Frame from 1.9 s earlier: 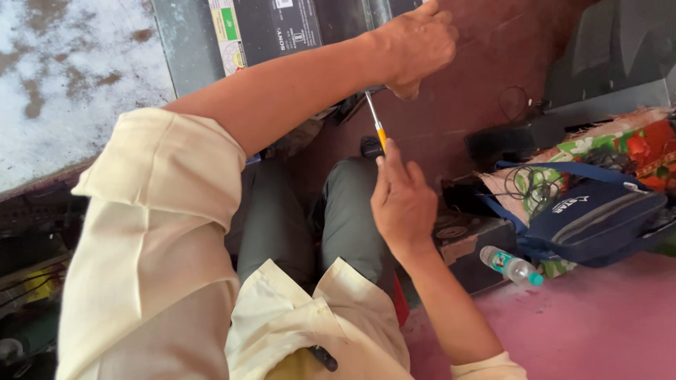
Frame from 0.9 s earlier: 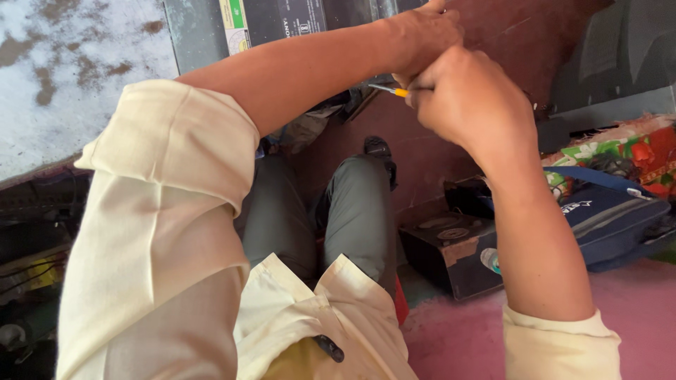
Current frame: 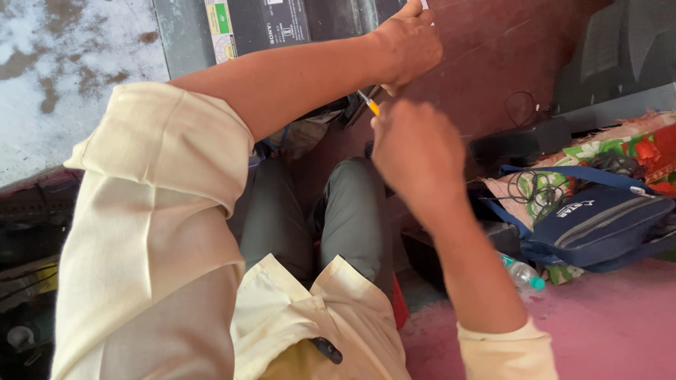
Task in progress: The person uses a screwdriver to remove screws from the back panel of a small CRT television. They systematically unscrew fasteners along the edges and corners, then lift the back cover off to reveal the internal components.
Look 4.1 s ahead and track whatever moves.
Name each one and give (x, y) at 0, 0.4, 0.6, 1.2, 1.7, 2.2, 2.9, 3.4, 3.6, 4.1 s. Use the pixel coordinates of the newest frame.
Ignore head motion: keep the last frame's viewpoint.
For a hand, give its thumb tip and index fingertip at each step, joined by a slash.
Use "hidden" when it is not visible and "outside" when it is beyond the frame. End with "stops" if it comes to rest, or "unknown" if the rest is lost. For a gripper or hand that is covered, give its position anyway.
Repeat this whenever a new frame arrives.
green and yellow screwdriver: (377, 111) (378, 89) (377, 98) (374, 110) (362, 91) (382, 92) (332, 143) (308, 131) (306, 117) (318, 111)
dark grey Sony television: (290, 21) (291, 12) (294, 13) (284, 23) (289, 23) (284, 21) (278, 32) (272, 30) (276, 27) (286, 36)
left hand: (386, 82)/(402, 62) (401, 73)/(417, 63) (402, 69)/(414, 58) (390, 92)/(405, 72) (420, 57)/(420, 54) (404, 88)/(416, 67) (385, 85)/(398, 68) (383, 82)/(401, 62) (387, 82)/(411, 56) unknown
right hand: (378, 125)/(389, 129) (389, 87)/(401, 88) (381, 106)/(392, 108) (381, 121)/(386, 119) (379, 100)/(384, 99) (385, 96)/(391, 100) (334, 158)/(333, 132) (312, 155)/(309, 129) (311, 136)/(312, 117) (324, 126)/(318, 108)

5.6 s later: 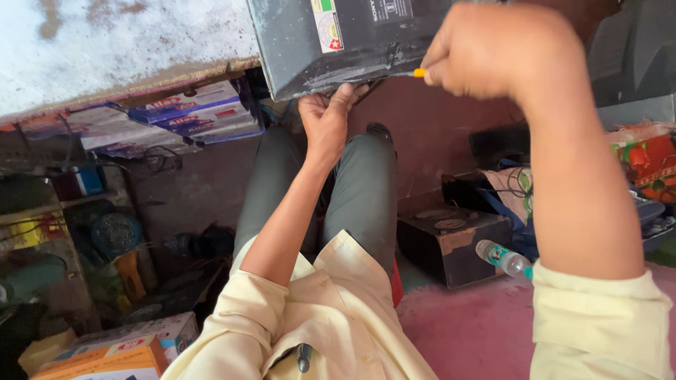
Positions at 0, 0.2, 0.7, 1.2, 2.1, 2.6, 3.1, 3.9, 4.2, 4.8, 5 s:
green and yellow screwdriver: (423, 73) (423, 95) (413, 113) (409, 117) (447, 126) (400, 124) (391, 118) (392, 89) (393, 87) (395, 113) (401, 128)
dark grey Sony television: (370, 32) (374, 31) (379, 30) (377, 26) (372, 23) (374, 26) (372, 25) (363, 28) (363, 28) (381, 22) (369, 13)
left hand: (348, 82)/(343, 66) (347, 82)/(338, 66) (347, 79)/(331, 65) (356, 78)/(328, 52) (371, 69)/(361, 54) (354, 82)/(342, 60) (346, 80)/(343, 62) (351, 79)/(349, 65) (352, 78)/(348, 66) (358, 74)/(351, 58) (353, 77)/(347, 62)
right hand: (437, 75)/(431, 68) (427, 104)/(421, 90) (413, 134)/(414, 107) (407, 136)/(408, 109) (442, 140)/(429, 108) (402, 139)/(396, 110) (392, 135)/(389, 105) (396, 96)/(399, 99) (397, 93)/(391, 93) (394, 123)/(386, 92) (400, 140)/(394, 105)

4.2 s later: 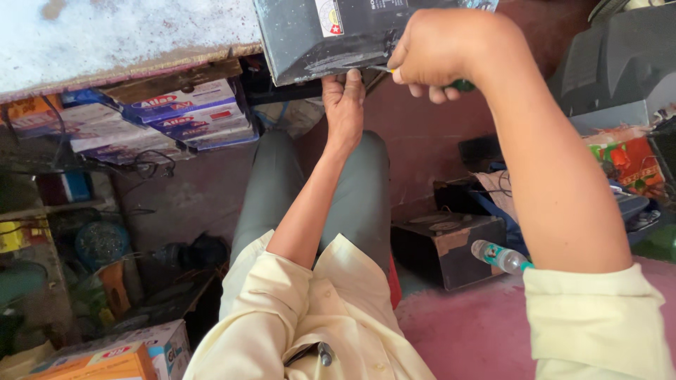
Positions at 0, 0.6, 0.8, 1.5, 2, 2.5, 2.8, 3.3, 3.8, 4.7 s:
green and yellow screwdriver: (398, 72) (399, 97) (405, 112) (344, 118) (331, 102) (344, 78) (347, 74) (331, 97) (334, 97) (383, 138)
dark grey Sony television: (368, 23) (383, 18) (374, 9) (375, 10) (377, 12) (373, 1) (373, 0) (378, 4) outside (394, 21)
left hand: (355, 72)/(351, 61) (360, 69)/(354, 55) (356, 72)/(350, 58) (308, 76)/(301, 63) (312, 78)/(303, 62) (314, 77)/(304, 63) (315, 77)/(304, 61) (315, 77)/(304, 63) (303, 76)/(292, 59) (336, 115)/(333, 97)
right hand: (403, 76)/(396, 79) (399, 106)/(391, 78) (405, 124)/(398, 91) (346, 128)/(337, 99) (336, 124)/(333, 100) (349, 86)/(340, 84) (349, 85)/(346, 87) (338, 120)/(329, 92) (339, 119)/(331, 90) (380, 163)/(375, 121)

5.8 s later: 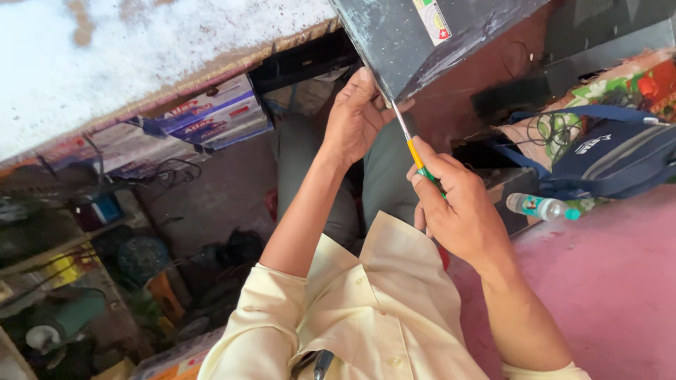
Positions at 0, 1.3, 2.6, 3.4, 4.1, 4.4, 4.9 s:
green and yellow screwdriver: (417, 158) (453, 115) (408, 82) (403, 78) (397, 68) (383, 69) (400, 57)
dark grey Sony television: (428, 23) (430, 48) (417, 25) (444, 4) outside outside outside
left hand: (365, 75)/(382, 77) (390, 76)/(399, 70) (399, 102)/(395, 84) (395, 95)/(393, 83) (402, 90)/(398, 76) (403, 95)/(398, 71) (400, 91)/(398, 67)
right hand: (415, 179)/(409, 144) (458, 110)/(439, 112) (411, 86)/(423, 42) (426, 76)/(446, 46) (374, 72)/(389, 59) (433, 49)/(440, 38) (473, 3)/(469, 23)

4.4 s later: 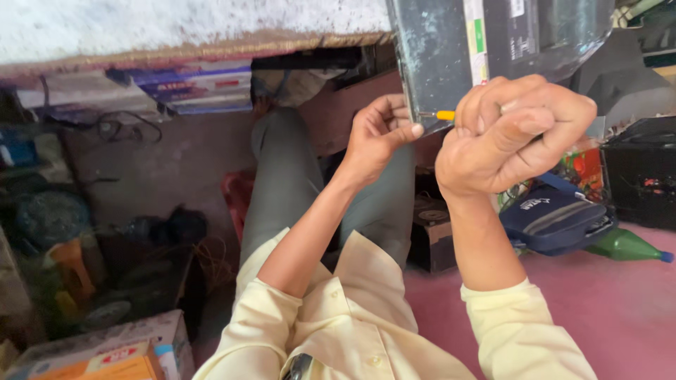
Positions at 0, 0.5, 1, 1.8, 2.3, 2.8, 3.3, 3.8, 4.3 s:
green and yellow screwdriver: (452, 116) (459, 105) (496, 125) (431, 86) (461, 36) (447, 45) (433, 53) (396, 78) (364, 99)
dark grey Sony television: (502, 40) (495, 33) (496, 39) (497, 15) (470, 14) (492, 10) (472, 18) (496, 2) (488, 9)
left hand: (417, 129)/(417, 104) (414, 124)/(417, 99) (411, 126)/(413, 100) (404, 91)/(406, 78) (404, 89)/(406, 77) (393, 78)/(391, 90) (402, 92)/(405, 77) (353, 101)/(380, 105) (401, 85)/(404, 80)
right hand: (526, 120)/(515, 104) (563, 84)/(537, 96) (630, 145)/(602, 128) (406, 70)/(425, 59) outside (353, 74)/(368, 69) outside (317, 88)/(345, 87) (290, 157)/(317, 146)

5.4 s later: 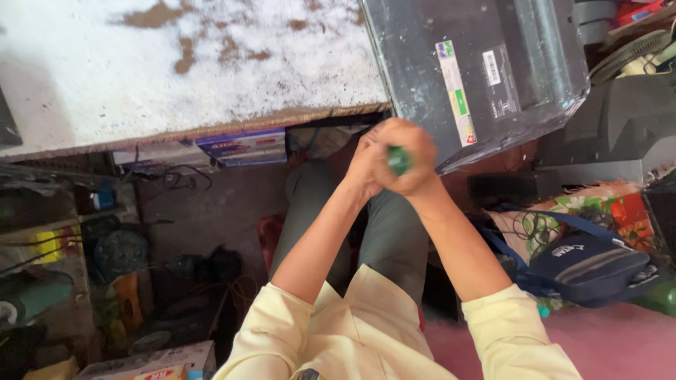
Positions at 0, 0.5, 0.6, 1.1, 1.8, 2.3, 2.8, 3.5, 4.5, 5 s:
green and yellow screwdriver: (398, 158) (543, 179) (492, 200) (551, 137) (594, 187) (551, 194) (537, 198) (558, 162) (524, 218) (486, 187)
dark grey Sony television: (477, 63) (460, 49) (462, 50) (405, 61) (394, 89) (391, 98) (389, 99) (385, 98) (399, 104) (401, 95)
left hand: (402, 142)/(401, 133) (399, 142)/(398, 135) (408, 161)/(403, 154) (474, 209)/(464, 189) (461, 154)/(456, 148) (461, 154)/(452, 136) (474, 157)/(459, 138) (475, 156)/(464, 140) (447, 158)/(434, 133) (434, 147)/(422, 128)
right hand: (369, 151)/(385, 139) (536, 151)/(528, 158) (515, 173)/(511, 173) (540, 138)/(540, 153) (603, 164)/(605, 157) (558, 198)/(581, 192) (533, 204)/(564, 202) (553, 146)/(575, 153) (519, 222)/(542, 226) (484, 190)/(507, 196)

